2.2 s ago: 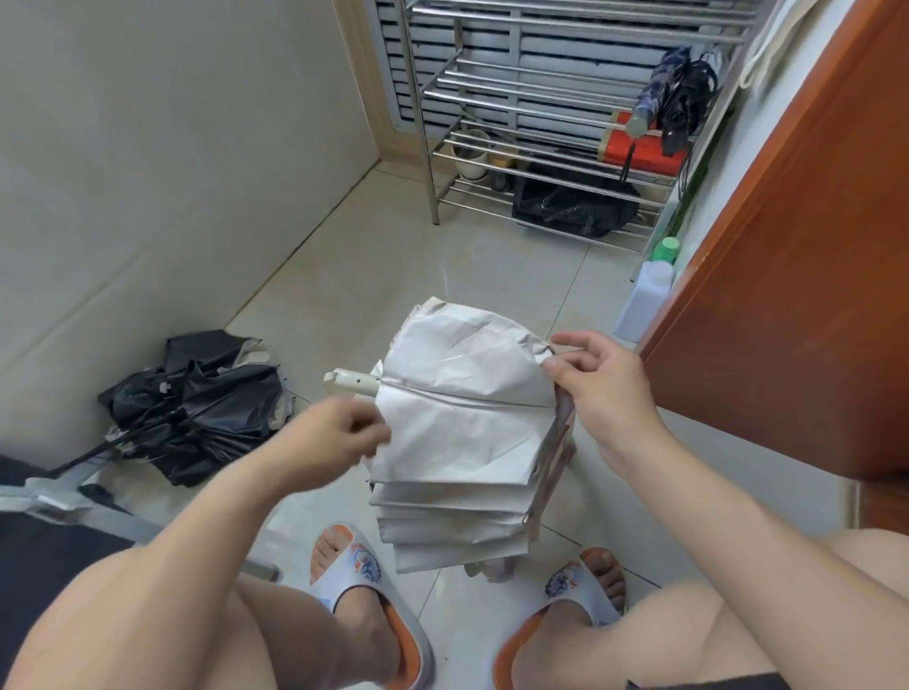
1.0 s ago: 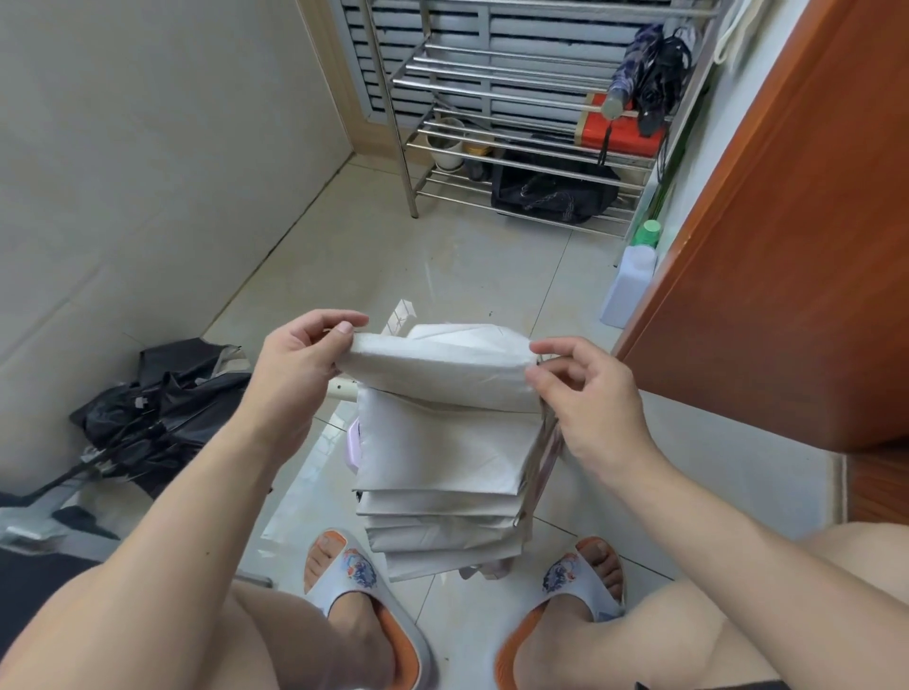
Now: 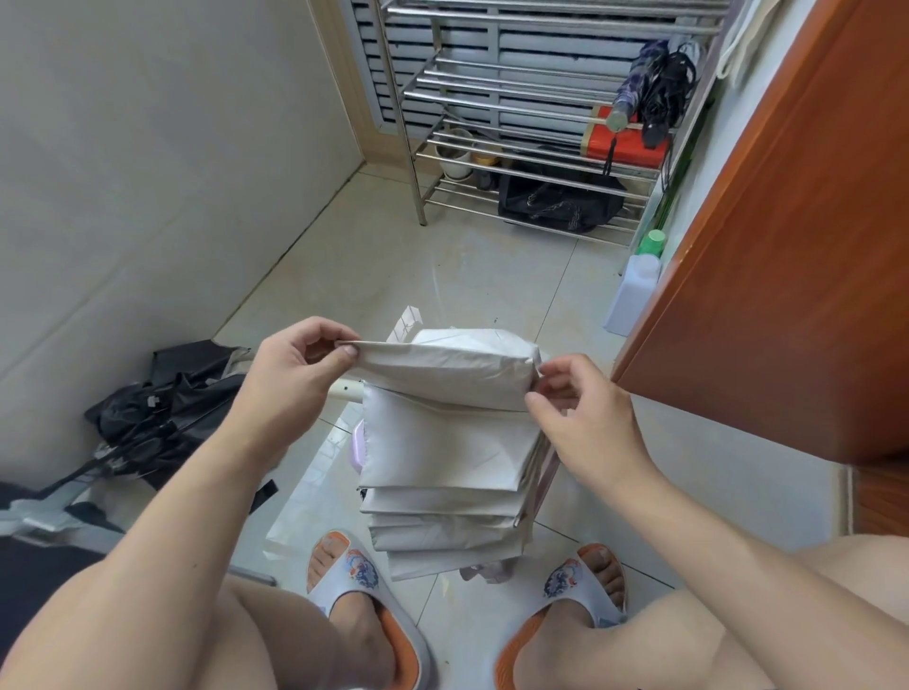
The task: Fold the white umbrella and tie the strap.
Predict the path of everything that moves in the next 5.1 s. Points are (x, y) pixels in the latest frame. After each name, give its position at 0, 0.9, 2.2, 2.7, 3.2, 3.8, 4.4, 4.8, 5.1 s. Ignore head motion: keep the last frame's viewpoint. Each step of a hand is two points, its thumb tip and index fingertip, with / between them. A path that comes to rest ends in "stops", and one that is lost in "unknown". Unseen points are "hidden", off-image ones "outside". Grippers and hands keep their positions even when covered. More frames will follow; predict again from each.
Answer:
left hand: (354, 350)/(361, 346) (357, 345)/(363, 341) (351, 343)/(358, 339) (353, 344)/(357, 341) (347, 341)/(354, 340) (351, 338)/(357, 334) (354, 343)/(360, 339) (350, 336)/(360, 331) (457, 391)/(474, 355)
right hand: (530, 395)/(539, 378) (518, 378)/(526, 348) (544, 365)/(541, 373) (554, 365)/(548, 371) (506, 372)/(527, 324) (543, 343)/(546, 355) (525, 359)/(523, 359) (525, 363)/(529, 358) (512, 373)/(520, 381)

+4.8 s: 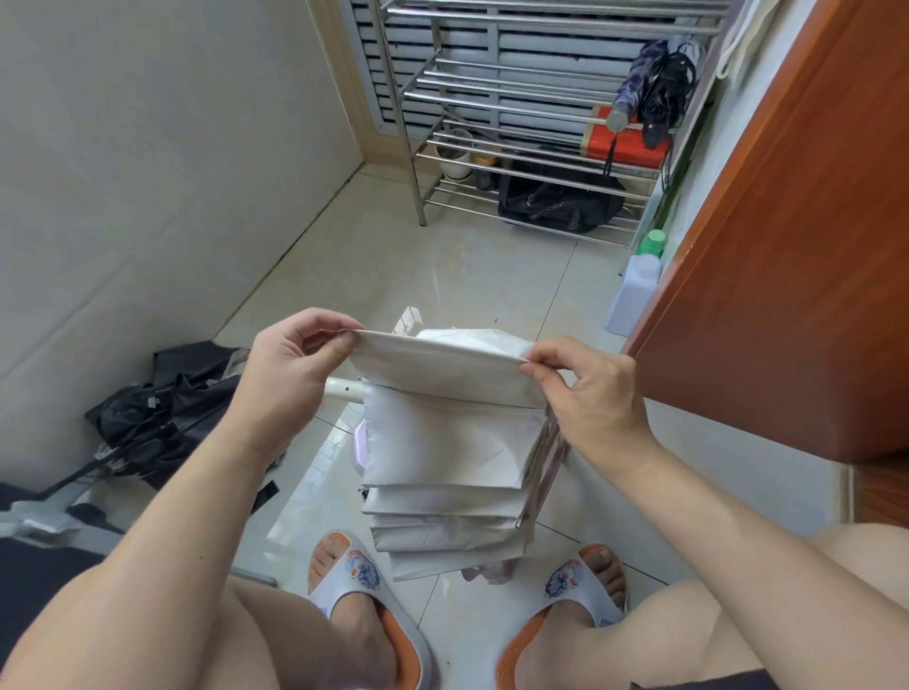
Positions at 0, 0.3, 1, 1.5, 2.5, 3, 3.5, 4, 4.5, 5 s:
left hand: (351, 336)/(361, 332) (458, 391)/(475, 355) (465, 435)/(471, 441) (496, 421)/(497, 424) (402, 347)/(408, 341) (387, 330)/(389, 331) (364, 321)/(365, 323) (340, 449)/(360, 456) (385, 489)/(388, 496) (381, 452)/(390, 454)
right hand: (526, 363)/(531, 358) (514, 373)/(521, 382) (517, 430)/(497, 406) (514, 421)/(505, 428) (509, 408)/(505, 381) (527, 380)/(527, 378) (533, 369)/(533, 374) (521, 460)/(516, 480) (544, 341)/(546, 343) (531, 357)/(531, 348)

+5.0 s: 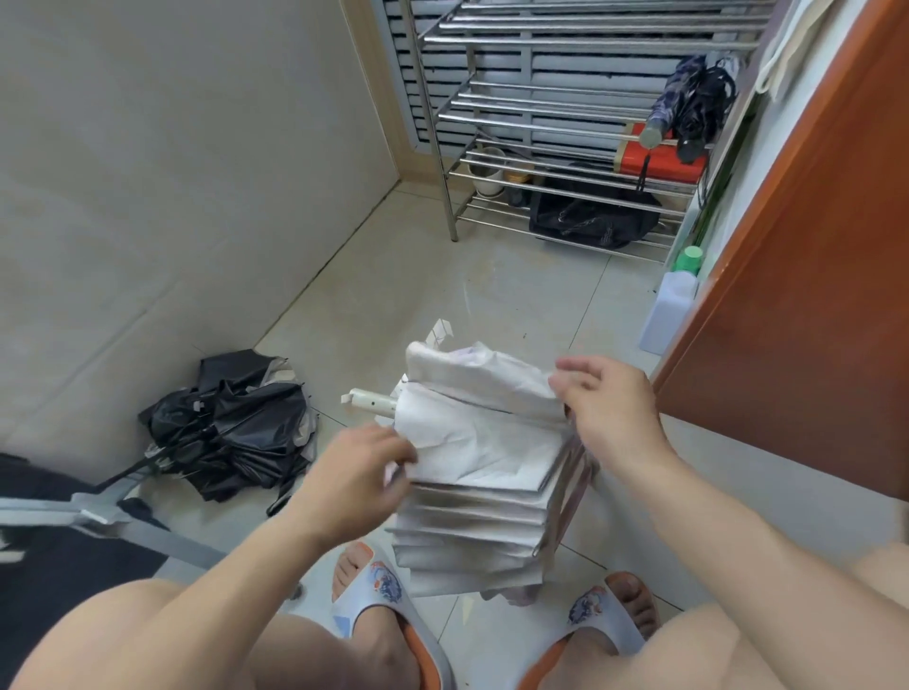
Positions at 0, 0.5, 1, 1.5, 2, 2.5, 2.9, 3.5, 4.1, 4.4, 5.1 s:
white folding umbrella: (480, 441) (474, 448) (476, 454) (470, 447) (477, 438) (489, 428) (485, 430) (485, 433) (408, 262) (422, 364) (398, 415)
left hand: (403, 464)/(411, 465) (429, 363)/(422, 386) (401, 407)/(405, 372) (419, 379)/(427, 350) (427, 336)/(440, 327) (481, 470)/(492, 447) (468, 530)/(492, 478) (382, 413)/(382, 402) (249, 275)/(235, 255) (290, 392)/(252, 393) (269, 431)/(259, 412)
right hand: (552, 375)/(553, 365) (548, 436)/(549, 433) (555, 418)/(554, 416) (563, 422)/(560, 408) (570, 409)/(564, 406) (576, 373)/(573, 380) (531, 379)/(544, 390) (547, 391)/(549, 381) (510, 201)/(476, 160) (571, 392)/(539, 379) (477, 416)/(465, 336)

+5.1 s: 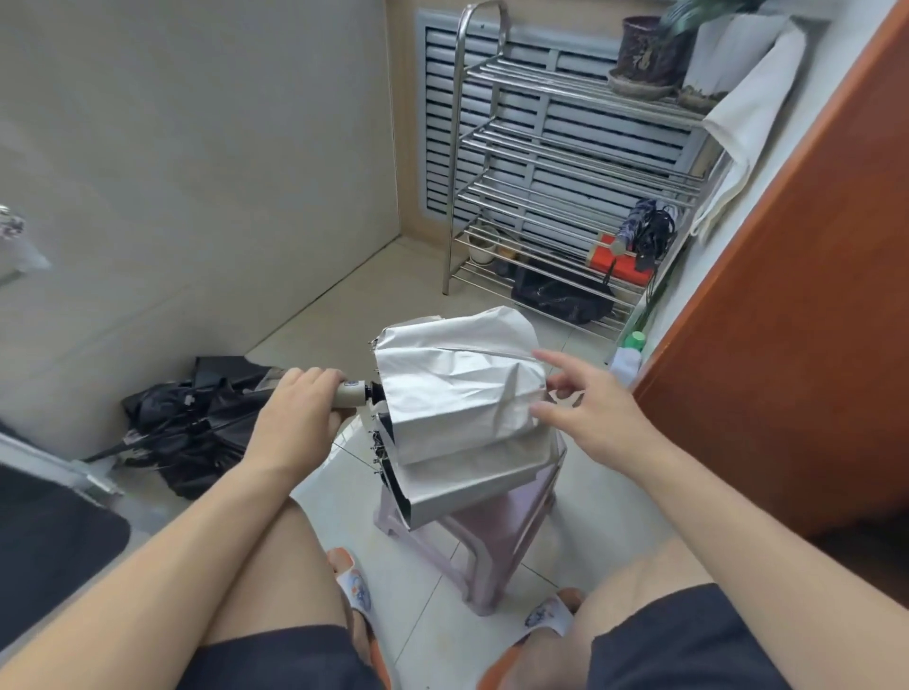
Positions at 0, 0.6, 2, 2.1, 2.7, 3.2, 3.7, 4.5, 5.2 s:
white folding umbrella: (462, 403) (491, 411) (491, 425) (488, 426) (481, 423) (469, 426) (476, 406) (498, 441) (502, 432)
left hand: (340, 409)/(337, 391) (379, 414)/(372, 403) (363, 386)/(385, 375) (368, 384)/(390, 372) (354, 395)/(376, 388) (364, 385)/(370, 384) (378, 415)/(364, 395) (382, 459)/(402, 430) (451, 384)/(450, 372)
right hand: (530, 403)/(529, 350) (579, 329)/(573, 325) (530, 358)/(541, 352) (500, 388)/(495, 361) (534, 345)/(513, 367) (515, 439)/(494, 359) (569, 392)/(561, 392) (535, 543)/(516, 526) (550, 387)/(545, 371)

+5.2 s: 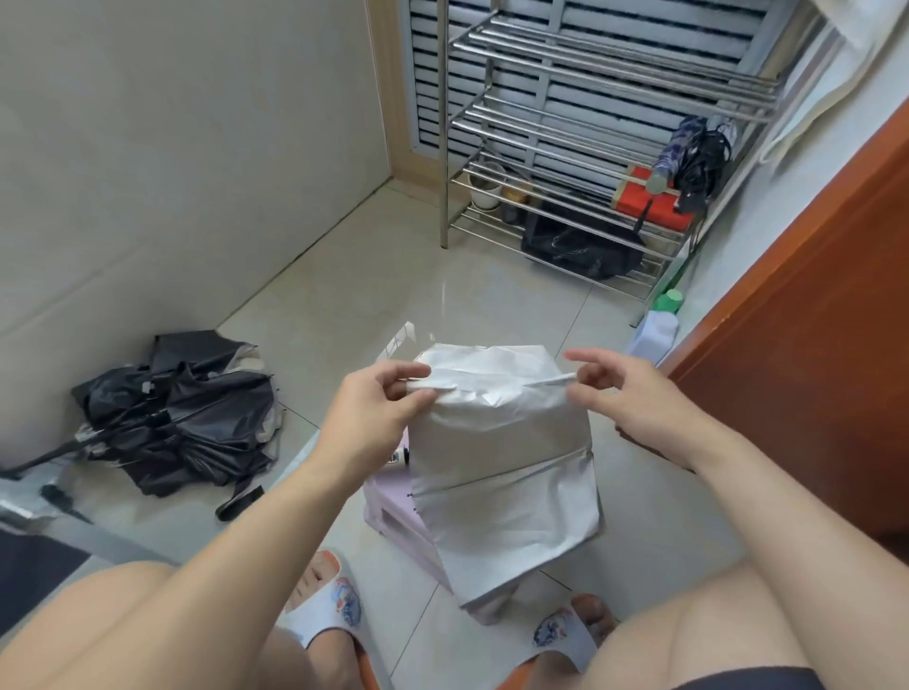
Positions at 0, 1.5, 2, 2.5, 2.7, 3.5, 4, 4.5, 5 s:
white folding umbrella: (500, 452) (500, 453) (508, 456) (501, 473) (500, 470) (512, 462) (537, 563) (495, 462) (467, 448)
left hand: (430, 390)/(429, 373) (381, 422)/(382, 388) (452, 444)/(459, 439) (451, 496)/(458, 473) (466, 487)/(468, 486) (364, 489)/(367, 473) (361, 552)/(353, 486) (294, 453)/(300, 430) (374, 471)/(374, 464)
right hand: (566, 389)/(559, 366) (532, 375)/(526, 376) (573, 457)/(570, 456) (498, 469)/(509, 442) (500, 461)/(495, 449) (534, 369)/(532, 357) (603, 307)/(601, 290) (566, 306)/(559, 293) (547, 386)/(539, 270)

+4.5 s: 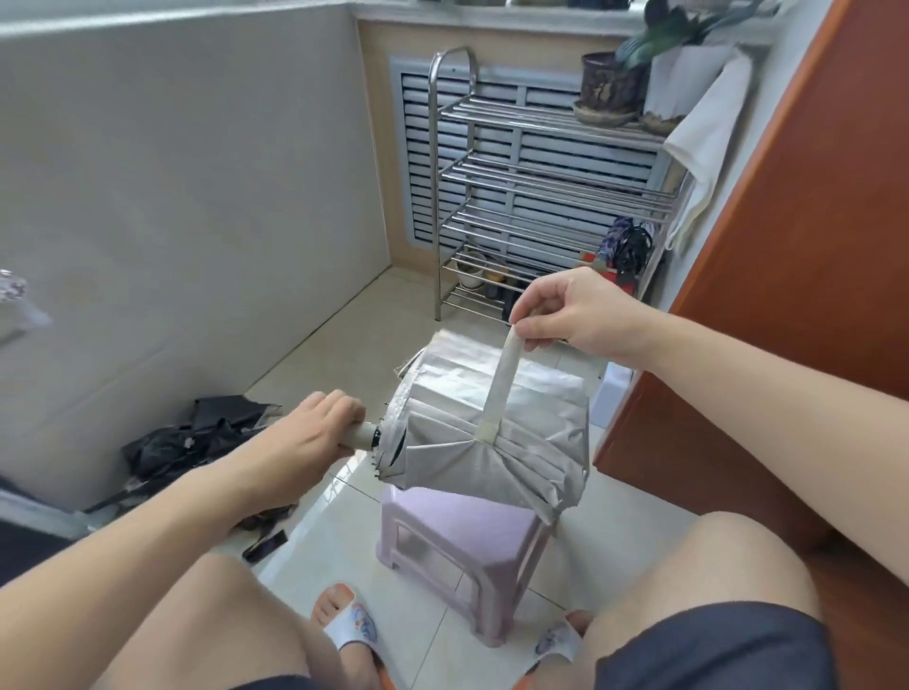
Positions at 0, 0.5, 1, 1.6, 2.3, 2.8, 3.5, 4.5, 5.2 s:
white folding umbrella: (486, 434) (467, 449) (467, 446) (482, 450) (479, 451) (482, 451) (476, 453) (473, 440) (483, 452)
left hand: (352, 444)/(358, 426) (396, 483)/(394, 479) (475, 530)/(472, 475) (434, 450)/(442, 453) (446, 462)/(427, 473) (436, 429)/(430, 433) (386, 466)/(392, 466) (396, 471)/(395, 458) (384, 482)/(399, 469)
right hand: (518, 333)/(514, 327) (516, 389)/(506, 320) (541, 419)/(532, 372) (495, 360)/(499, 354) (530, 439)/(529, 435) (524, 431)/(528, 424) (518, 434)/(513, 412) (515, 446)/(529, 441) (479, 426)/(487, 421)

